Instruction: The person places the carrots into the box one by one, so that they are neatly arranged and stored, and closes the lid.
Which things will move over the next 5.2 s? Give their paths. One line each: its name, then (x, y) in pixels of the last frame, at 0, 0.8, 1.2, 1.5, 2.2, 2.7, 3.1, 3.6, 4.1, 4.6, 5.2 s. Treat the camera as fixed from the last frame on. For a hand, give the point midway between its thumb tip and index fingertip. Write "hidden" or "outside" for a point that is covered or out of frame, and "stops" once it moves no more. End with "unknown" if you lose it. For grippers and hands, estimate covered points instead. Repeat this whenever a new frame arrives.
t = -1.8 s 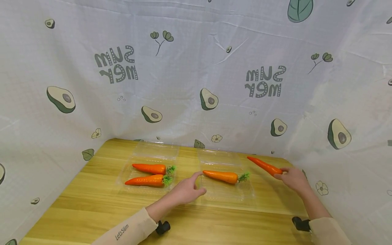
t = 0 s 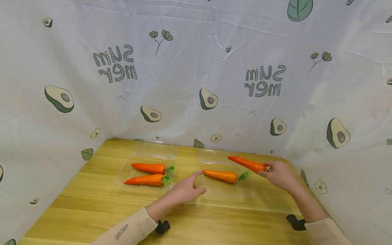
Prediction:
dark orange carrot: (249, 165) (240, 173) (235, 177) (233, 179) (227, 184) (224, 185) (223, 187) (215, 188) stops
left hand: (211, 182) (211, 182) (211, 182) (211, 182) (211, 182) (211, 182) (212, 182) (212, 182) (208, 178) (189, 167) (165, 158)
right hand: (268, 171) (258, 177) (253, 181) (250, 183) (245, 188) (244, 191) (243, 189) (238, 183) (227, 174) (214, 169) (201, 162)

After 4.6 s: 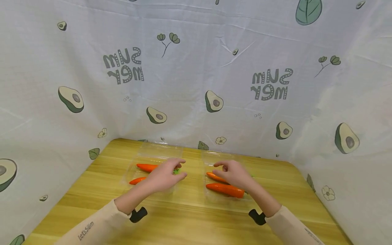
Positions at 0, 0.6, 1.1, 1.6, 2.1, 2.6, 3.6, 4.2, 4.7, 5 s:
left hand: (194, 169) (170, 159) (154, 152) (146, 149) (142, 148) (141, 147) (141, 152) (144, 153) stops
right hand: (219, 171) (206, 164) (199, 160) (195, 157) (191, 155) (190, 152) (189, 156) stops

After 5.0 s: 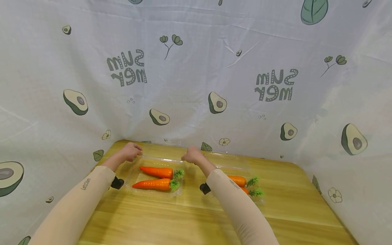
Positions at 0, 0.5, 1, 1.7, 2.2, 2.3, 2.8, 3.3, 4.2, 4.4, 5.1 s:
left hand: (148, 153) (147, 152) (146, 151) (143, 151) (142, 148) (142, 147) (139, 146) (135, 147) (133, 155) (134, 158) (134, 164)
right hand: (191, 160) (192, 159) (193, 157) (190, 156) (189, 154) (189, 154) (188, 156) (188, 160) (187, 166) (187, 168) (187, 171)

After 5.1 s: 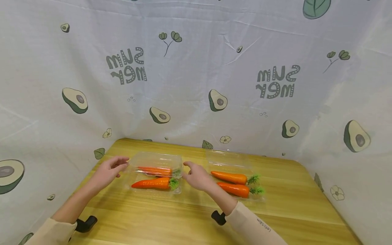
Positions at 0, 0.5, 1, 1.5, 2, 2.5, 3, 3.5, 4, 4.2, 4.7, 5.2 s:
left hand: (135, 162) (134, 169) (135, 173) (132, 182) (130, 186) (130, 188) (132, 189) (131, 189) (132, 189) (133, 188) (133, 186) (133, 183)
right hand: (188, 170) (188, 174) (188, 176) (187, 182) (184, 188) (183, 196) (181, 198) (181, 197) (181, 196) (181, 195) (184, 193) (181, 192)

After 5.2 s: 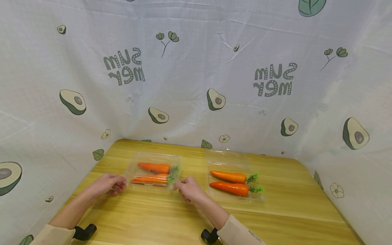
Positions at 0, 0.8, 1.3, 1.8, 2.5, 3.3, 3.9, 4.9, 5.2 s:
left hand: (132, 183) (131, 165) (152, 160) (179, 163) (205, 164) (214, 161) (218, 156) (214, 160) (214, 160)
right hand: (180, 192) (185, 188) (195, 182) (208, 176) (228, 170) (242, 163) (250, 159) (257, 161) (257, 163)

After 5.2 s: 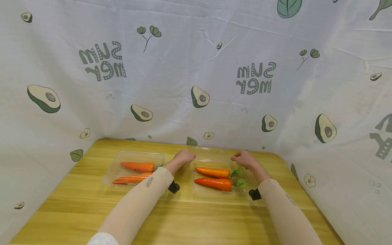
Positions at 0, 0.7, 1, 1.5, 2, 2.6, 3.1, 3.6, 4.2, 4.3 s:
left hand: (199, 157) (199, 159) (199, 157) (200, 155) (199, 153) (200, 149) stops
right hand: (240, 159) (239, 160) (239, 160) (240, 158) (240, 156) (242, 155) (244, 156) (246, 155) stops

